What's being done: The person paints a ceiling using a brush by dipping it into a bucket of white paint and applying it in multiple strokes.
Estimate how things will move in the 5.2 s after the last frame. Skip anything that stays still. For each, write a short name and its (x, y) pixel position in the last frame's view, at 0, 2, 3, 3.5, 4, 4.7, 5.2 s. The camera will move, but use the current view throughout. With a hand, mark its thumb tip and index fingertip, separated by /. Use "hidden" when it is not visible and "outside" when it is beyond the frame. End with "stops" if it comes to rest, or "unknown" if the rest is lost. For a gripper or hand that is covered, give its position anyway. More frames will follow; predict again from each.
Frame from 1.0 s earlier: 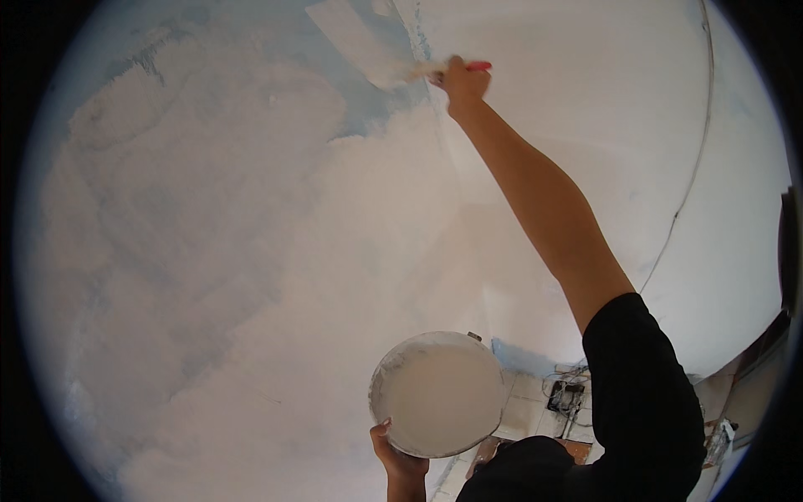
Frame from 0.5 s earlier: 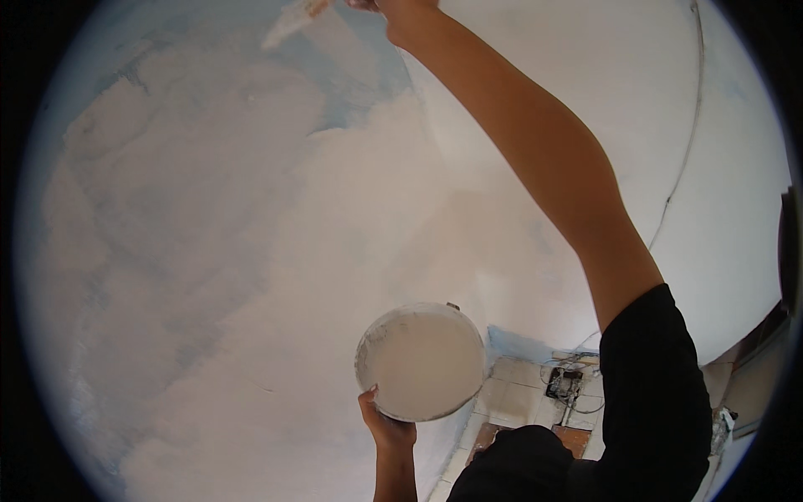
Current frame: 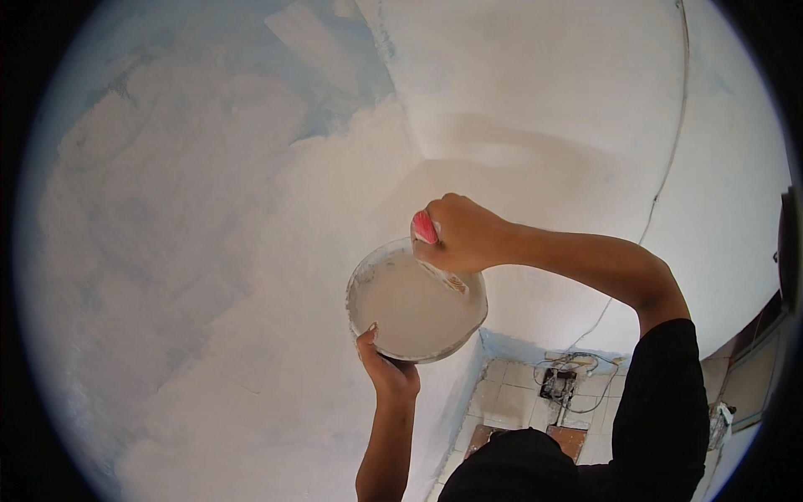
paintbrush with red-tipped handle: (439, 260) (375, 49) (398, 80) (406, 80) (413, 81) (406, 100) outside
left hand: (368, 328)/(381, 303) (368, 324)/(389, 308) stops
right hand: (427, 243)/(438, 241) (398, 36)/(395, 41) (414, 62)/(411, 68) outside (417, 66)/(417, 71) (415, 86)/(413, 90) outside

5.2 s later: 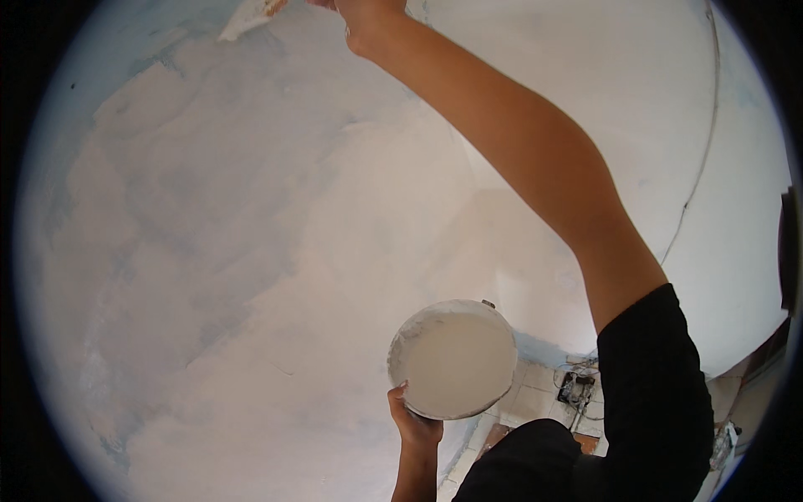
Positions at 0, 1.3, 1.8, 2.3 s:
paintbrush with red-tipped handle: (271, 8) (438, 85) (331, 24) (363, 66)
right hand: outside (431, 75)/(436, 79) (355, 6)/(350, 15) (370, 38)/(381, 43)

